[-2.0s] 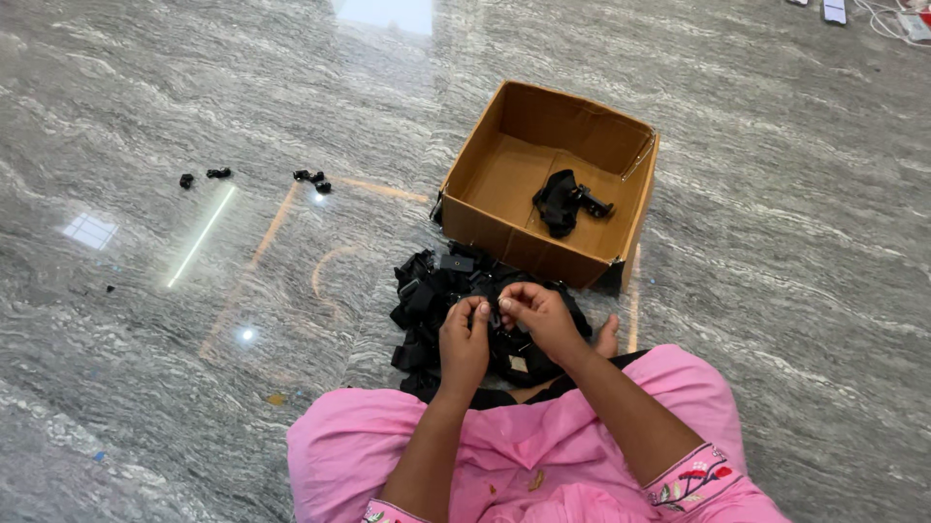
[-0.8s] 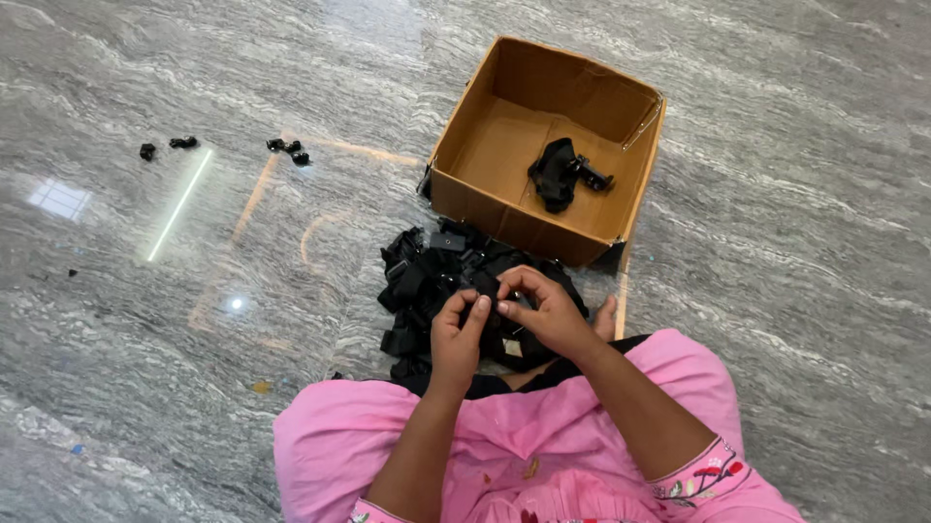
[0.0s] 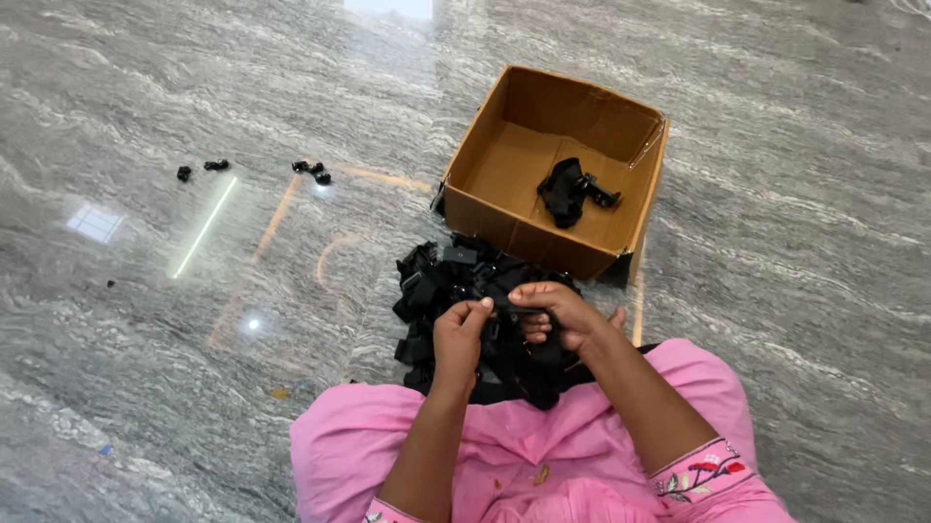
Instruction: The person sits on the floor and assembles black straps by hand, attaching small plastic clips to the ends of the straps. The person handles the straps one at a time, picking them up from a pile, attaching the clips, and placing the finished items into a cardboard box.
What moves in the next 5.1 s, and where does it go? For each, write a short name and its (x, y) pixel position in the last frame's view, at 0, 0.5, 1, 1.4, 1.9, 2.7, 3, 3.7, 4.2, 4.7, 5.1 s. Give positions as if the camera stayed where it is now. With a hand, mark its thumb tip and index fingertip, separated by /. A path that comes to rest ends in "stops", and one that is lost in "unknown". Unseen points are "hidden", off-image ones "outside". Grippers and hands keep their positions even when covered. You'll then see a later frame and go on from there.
black strap with plastic clip: (503, 314) (504, 311) (507, 315) (509, 312) (522, 316) (518, 306) (511, 303) (519, 313) (516, 312) (513, 312) (508, 305)
left hand: (488, 299)/(494, 311) (492, 300)/(497, 309) (497, 300)/(504, 306) (490, 302)/(499, 301) (508, 313)/(511, 309) (501, 308)/(507, 298) (497, 305)/(501, 293) (509, 317)/(507, 316) (509, 311)/(510, 310) (501, 309)/(506, 309) (497, 306)/(497, 310)
right hand: (515, 294)/(524, 306) (518, 299)/(516, 302) (524, 312)/(513, 304) (528, 314)/(525, 302) (544, 311)/(541, 310) (537, 304)/(527, 289) (522, 296)/(514, 289) (529, 302)/(524, 297) (525, 303)/(519, 299) stops

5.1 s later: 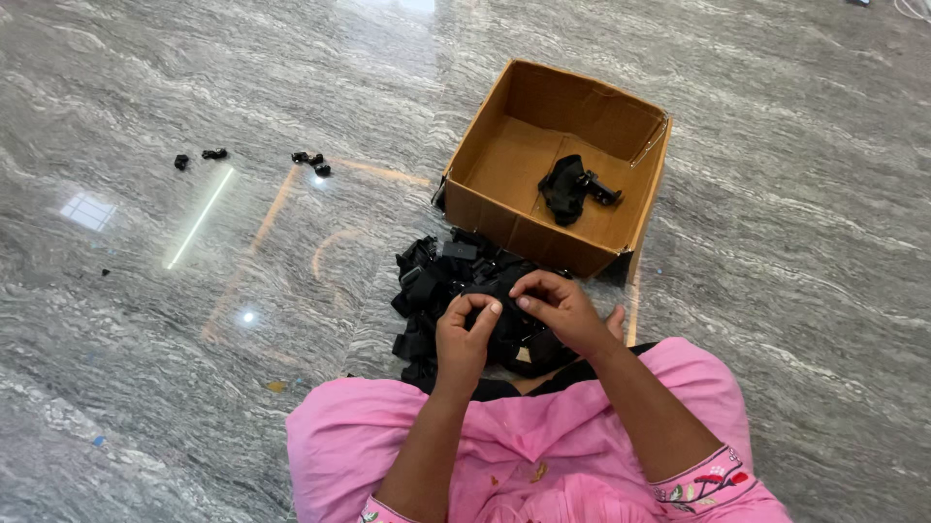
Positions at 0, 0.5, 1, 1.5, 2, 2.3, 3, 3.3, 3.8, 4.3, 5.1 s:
left hand: (496, 306)/(495, 310) (502, 310)/(496, 308) (504, 309)/(501, 308) (500, 308)/(500, 312) (492, 306)/(494, 308) (488, 303)/(491, 294) (503, 310)/(487, 272) (505, 311)/(482, 270) (503, 314)/(479, 271) (498, 308)/(485, 285) (504, 313)/(500, 312)
right hand: (520, 303)/(516, 294) (513, 307)/(514, 304) (518, 307)/(522, 307) (513, 313)/(519, 304) (510, 315)/(507, 294) (516, 305)/(518, 295) (527, 287)/(528, 281) (527, 287)/(529, 281) (523, 292)/(525, 285) (510, 301)/(509, 293) (511, 310)/(516, 309)

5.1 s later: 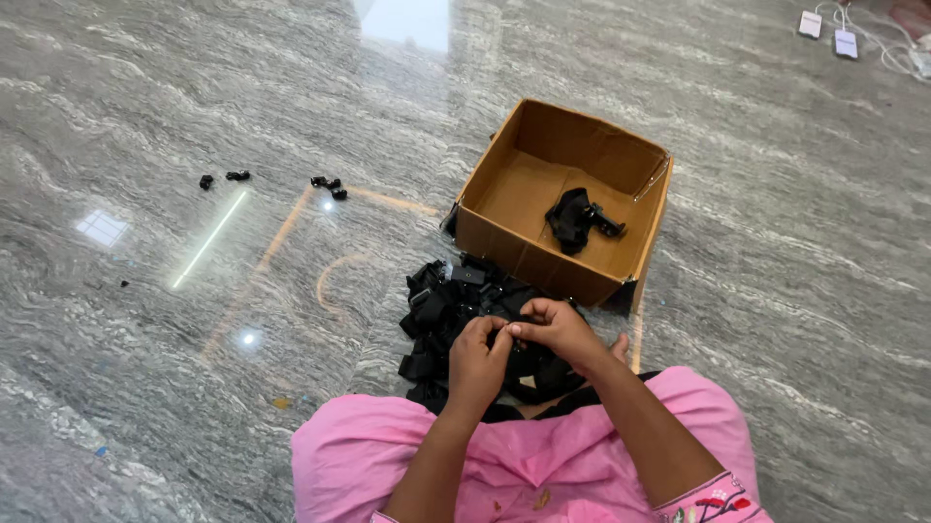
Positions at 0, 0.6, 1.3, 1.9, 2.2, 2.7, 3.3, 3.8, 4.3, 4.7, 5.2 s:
black strap with plastic clip: (512, 337) (510, 324) (508, 322) (507, 328) (506, 329) (505, 328) (505, 331) (493, 339) (511, 318) (518, 314) (525, 329)
left hand: (508, 329)/(504, 328) (500, 326)/(502, 308) (508, 332)/(500, 299) (501, 325)/(487, 293) (501, 325)/(486, 294) (502, 326)/(493, 306) (502, 326)/(494, 313) (493, 322)/(490, 315) (494, 319)/(491, 315) (488, 320)/(480, 309) (512, 322)/(516, 318)
right hand: (515, 327)/(519, 327) (526, 314)/(518, 311) (523, 310)/(520, 312) (520, 317)/(521, 322) (520, 315)/(523, 321) (519, 316)/(520, 323) (516, 318)/(517, 322) (499, 392)/(490, 391) (550, 296)/(555, 292) (566, 304)/(568, 301) (540, 321)/(538, 311)

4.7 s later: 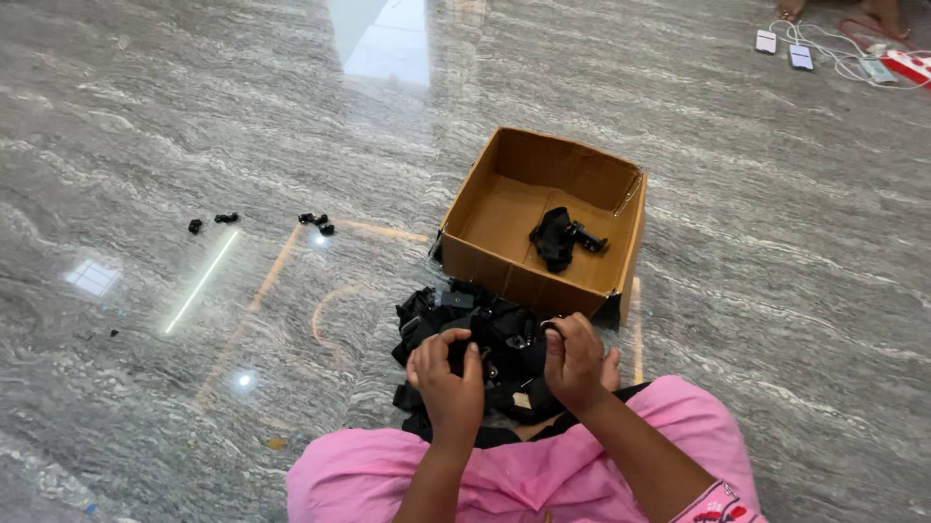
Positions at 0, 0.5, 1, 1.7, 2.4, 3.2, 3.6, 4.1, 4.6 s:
black strap with plastic clip: (502, 340) (510, 354) (502, 349) (497, 351) (489, 352) (497, 353) (494, 358) (494, 354) (483, 352)
left hand: (473, 348)/(464, 337) (498, 348)/(502, 343) (494, 344)/(492, 346) (491, 344)/(493, 341) (476, 339)/(479, 339) (496, 345)/(489, 342) (487, 339)/(486, 345) (500, 348)/(492, 347) (472, 332)/(472, 342)
right hand: (547, 327)/(549, 324) (525, 345)/(522, 336) (513, 340)/(521, 327) (510, 341)/(504, 328) (505, 352)/(495, 344) (509, 344)/(507, 339) (503, 358)/(502, 353) (502, 353)/(505, 346) (489, 363)/(497, 357)

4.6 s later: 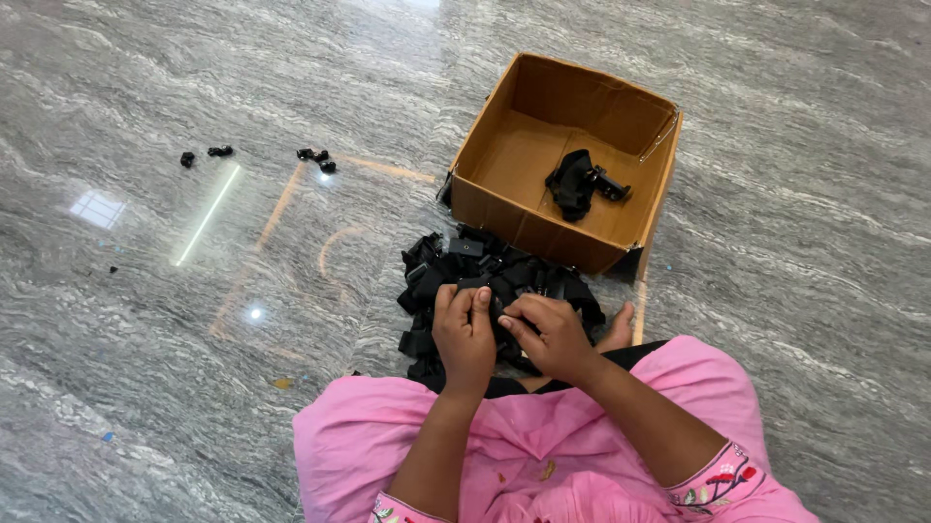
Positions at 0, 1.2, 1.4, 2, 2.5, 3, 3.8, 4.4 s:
black strap with plastic clip: (496, 311) (504, 312) (503, 312) (513, 303) (526, 309) (514, 314) (511, 308) (516, 298)
left hand: (485, 289)/(485, 300) (494, 297)/(498, 292) (495, 297)/(499, 292) (504, 296)/(505, 283) (518, 304)/(516, 304) (506, 300)/(505, 309) (507, 313)/(508, 285) (519, 321)/(505, 269)
right hand: (502, 322)/(511, 317) (524, 299)/(508, 301) (520, 311)/(505, 301) (532, 304)/(530, 297) (538, 303)/(550, 297) (519, 310)/(516, 293) (520, 310)/(520, 306) (539, 290)/(535, 286)

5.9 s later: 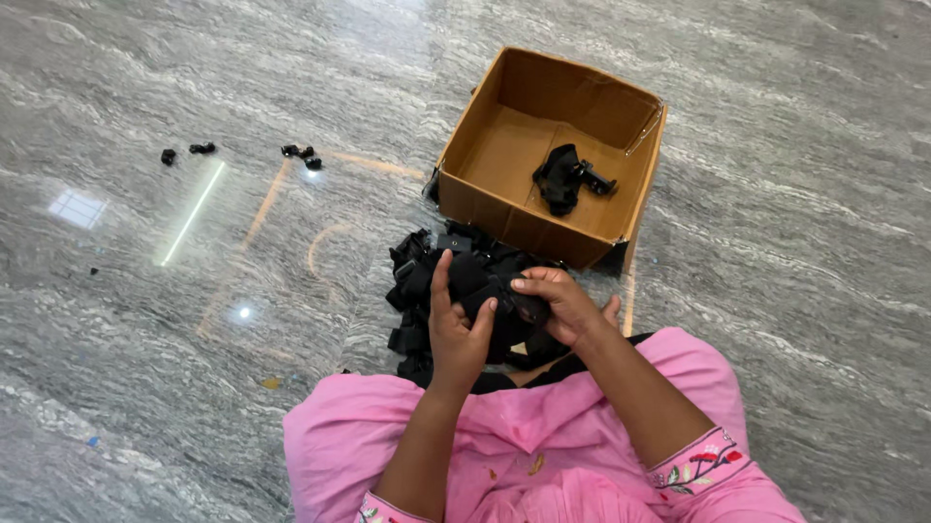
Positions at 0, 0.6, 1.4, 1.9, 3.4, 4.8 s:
black strap with plastic clip: (492, 292) (500, 297) (509, 307) (508, 315) (508, 301) (496, 298)
left hand: (495, 302)/(447, 252) (497, 304)/(469, 257) (494, 307)/(502, 280) (489, 312)/(499, 296) (517, 311)/(505, 297) (506, 308)/(501, 300)
right hand: (518, 283)/(515, 282) (515, 280)/(514, 281) (505, 308)/(504, 309) (507, 323)/(518, 324) (528, 301)/(534, 281) (526, 313)/(524, 299)

